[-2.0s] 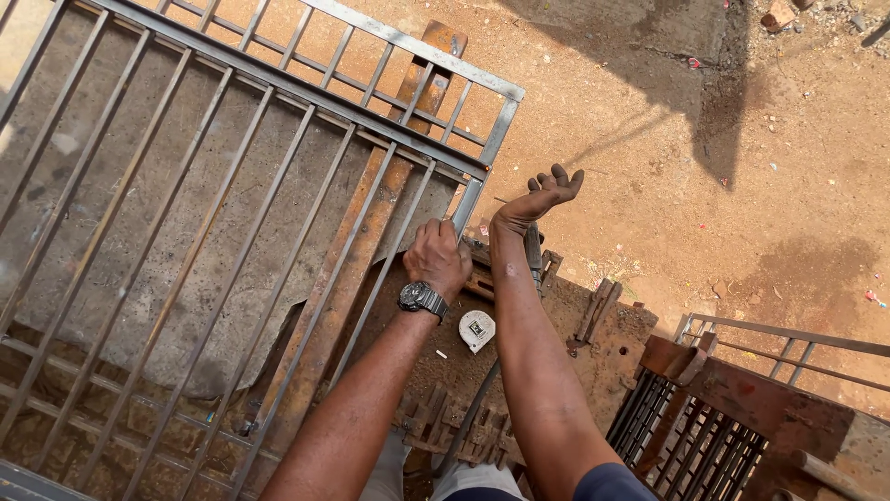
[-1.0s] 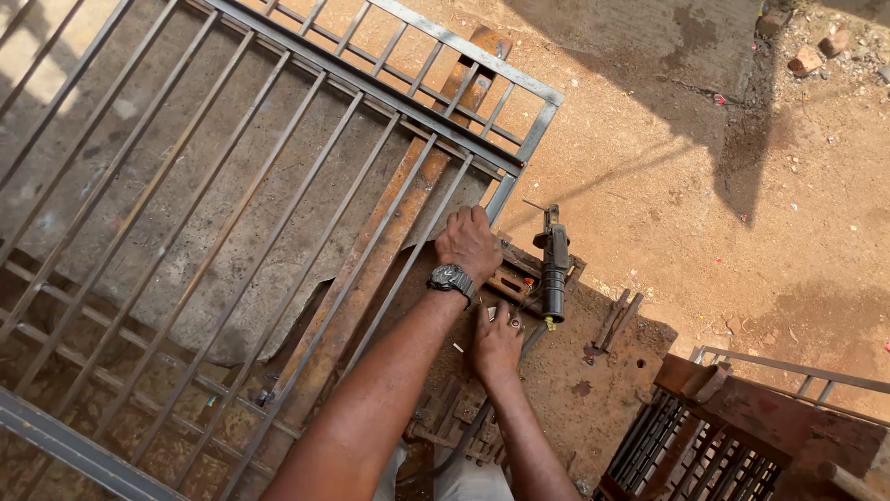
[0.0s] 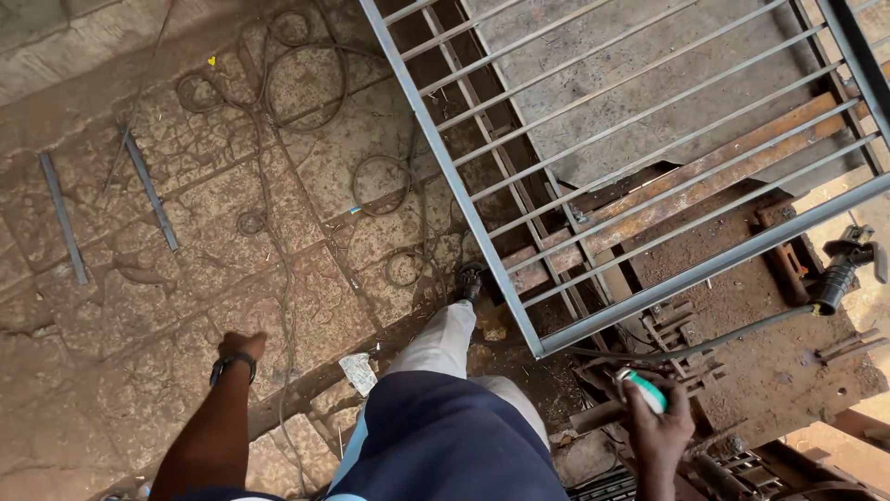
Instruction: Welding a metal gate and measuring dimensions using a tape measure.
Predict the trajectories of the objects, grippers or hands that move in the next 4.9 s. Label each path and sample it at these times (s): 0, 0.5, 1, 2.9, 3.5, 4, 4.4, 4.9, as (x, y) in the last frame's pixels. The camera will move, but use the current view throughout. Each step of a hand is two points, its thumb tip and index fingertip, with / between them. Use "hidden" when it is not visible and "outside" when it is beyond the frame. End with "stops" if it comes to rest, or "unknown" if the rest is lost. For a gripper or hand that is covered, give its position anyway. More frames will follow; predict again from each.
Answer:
white and green tape measure: (644, 391) (511, 497) outside hidden (526, 219) (522, 248) (519, 252) (518, 266)
left hand: (267, 334)/(244, 343) (226, 498)/(238, 478) outside (304, 43)/(318, 29) (400, 72)/(414, 74) (391, 62)/(406, 59) (390, 63)/(408, 62) (397, 64)/(418, 65)
right hand: (634, 383)/(647, 388) outside/(500, 493) outside unknown

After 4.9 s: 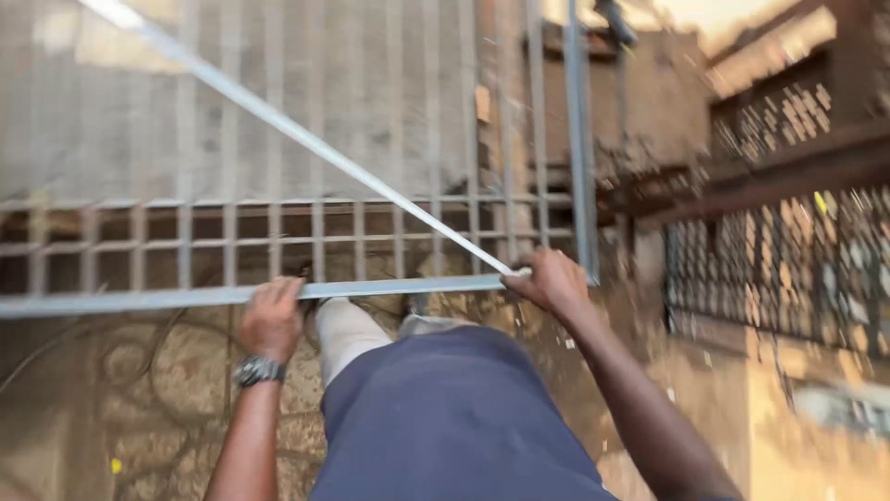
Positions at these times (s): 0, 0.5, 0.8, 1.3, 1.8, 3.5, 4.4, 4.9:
white and green tape measure: (523, 274) (650, 327) (647, 329) (649, 328) (649, 327) (219, 233) (231, 210) (235, 231)
right hand: (507, 288)/(516, 272) (632, 330)/(641, 321) (630, 326)/(638, 319) (630, 328)/(637, 324) (630, 329)/(637, 322) (253, 320)/(262, 317) (228, 193)/(229, 202) (235, 216)/(235, 225)

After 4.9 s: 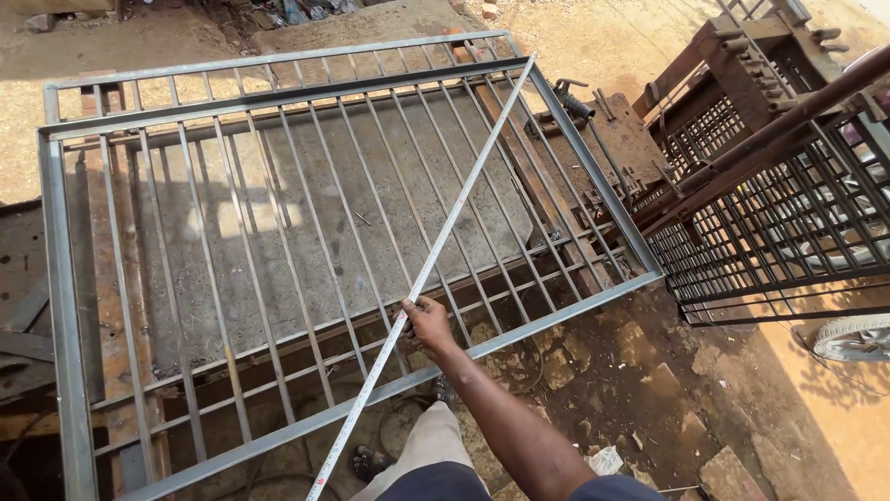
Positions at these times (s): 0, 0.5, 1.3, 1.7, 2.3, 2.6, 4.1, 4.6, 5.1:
white and green tape measure: (405, 313) outside outside stops
right hand: (404, 301)/(401, 309) (399, 309)/(396, 312) (398, 365)/(404, 349) (399, 369)/(405, 353) (448, 376)/(447, 337) (521, 324)/(518, 300) unknown

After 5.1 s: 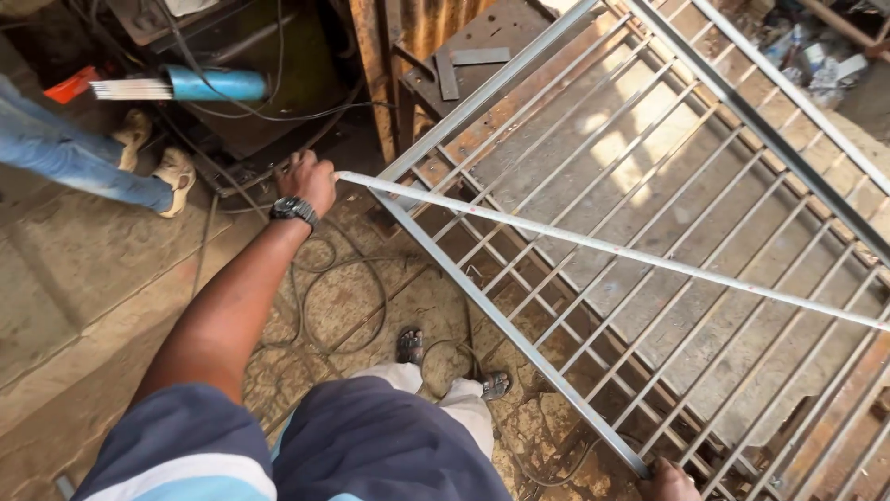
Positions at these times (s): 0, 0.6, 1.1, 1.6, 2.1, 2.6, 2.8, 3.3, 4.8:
white and green tape measure: (331, 175) (332, 176) (335, 166) (323, 180) (337, 159) (330, 163) (330, 164) (327, 165) (621, 476)
left hand: (337, 175)/(330, 175) (336, 174)/(330, 175) (336, 174)/(331, 166) (321, 191)/(320, 179) (336, 166)/(332, 159) (331, 165)/(325, 160) (331, 166)/(326, 159) (329, 168)/(324, 166) (632, 487)/(619, 475)
right hand: (642, 483)/(654, 467) (640, 451)/(645, 446) (561, 45)/(550, 9) (553, 28)/(553, 29) (553, 31)/(549, 27) (511, 152)/(513, 99) (528, 262)/(549, 222) (524, 371)/(569, 342) outside

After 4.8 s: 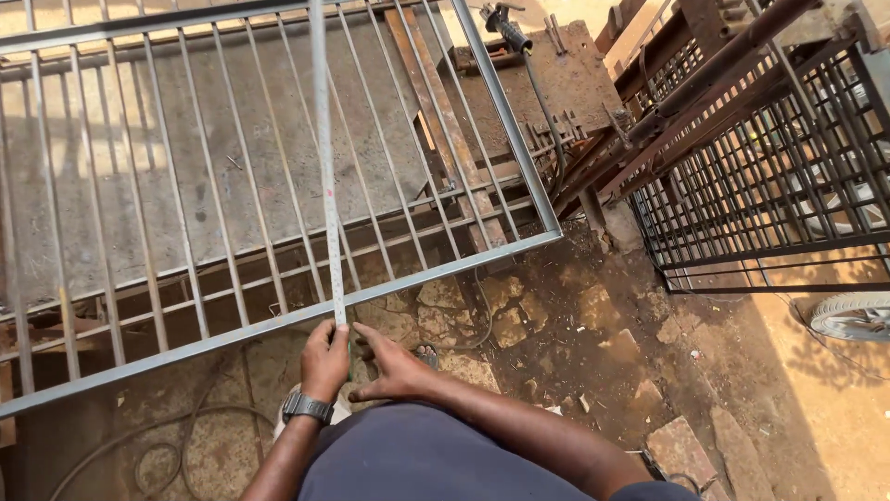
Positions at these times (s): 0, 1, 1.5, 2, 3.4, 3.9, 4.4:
white and green tape measure: (339, 328) (259, 214) (256, 196) (280, 202) (612, 242) (378, 233) (551, 355)
left hand: (347, 326)/(346, 327) (205, 184)/(221, 188) (211, 168)/(225, 174) (220, 177)/(234, 183) (392, 294)/(357, 272) (318, 194)/(319, 192) (359, 207)/(366, 202)

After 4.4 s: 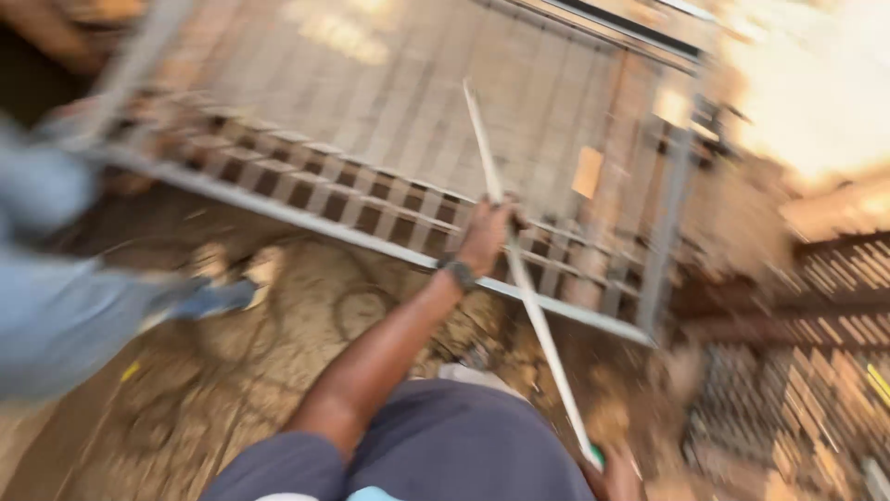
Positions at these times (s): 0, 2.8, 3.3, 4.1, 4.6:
white and green tape measure: (595, 456) (747, 216) stops
welding electrode holder with cable: (715, 128) outside (818, 41) (767, 57) (767, 61)
left hand: (512, 202)/(519, 202) (687, 337)/(659, 326) (670, 292)/(646, 280) (662, 291)/(643, 285) (656, 292)/(637, 287)
right hand: (581, 464)/(591, 447) outside (802, 82)/(818, 42) (757, 98)/(774, 56) (757, 104)/(774, 61)

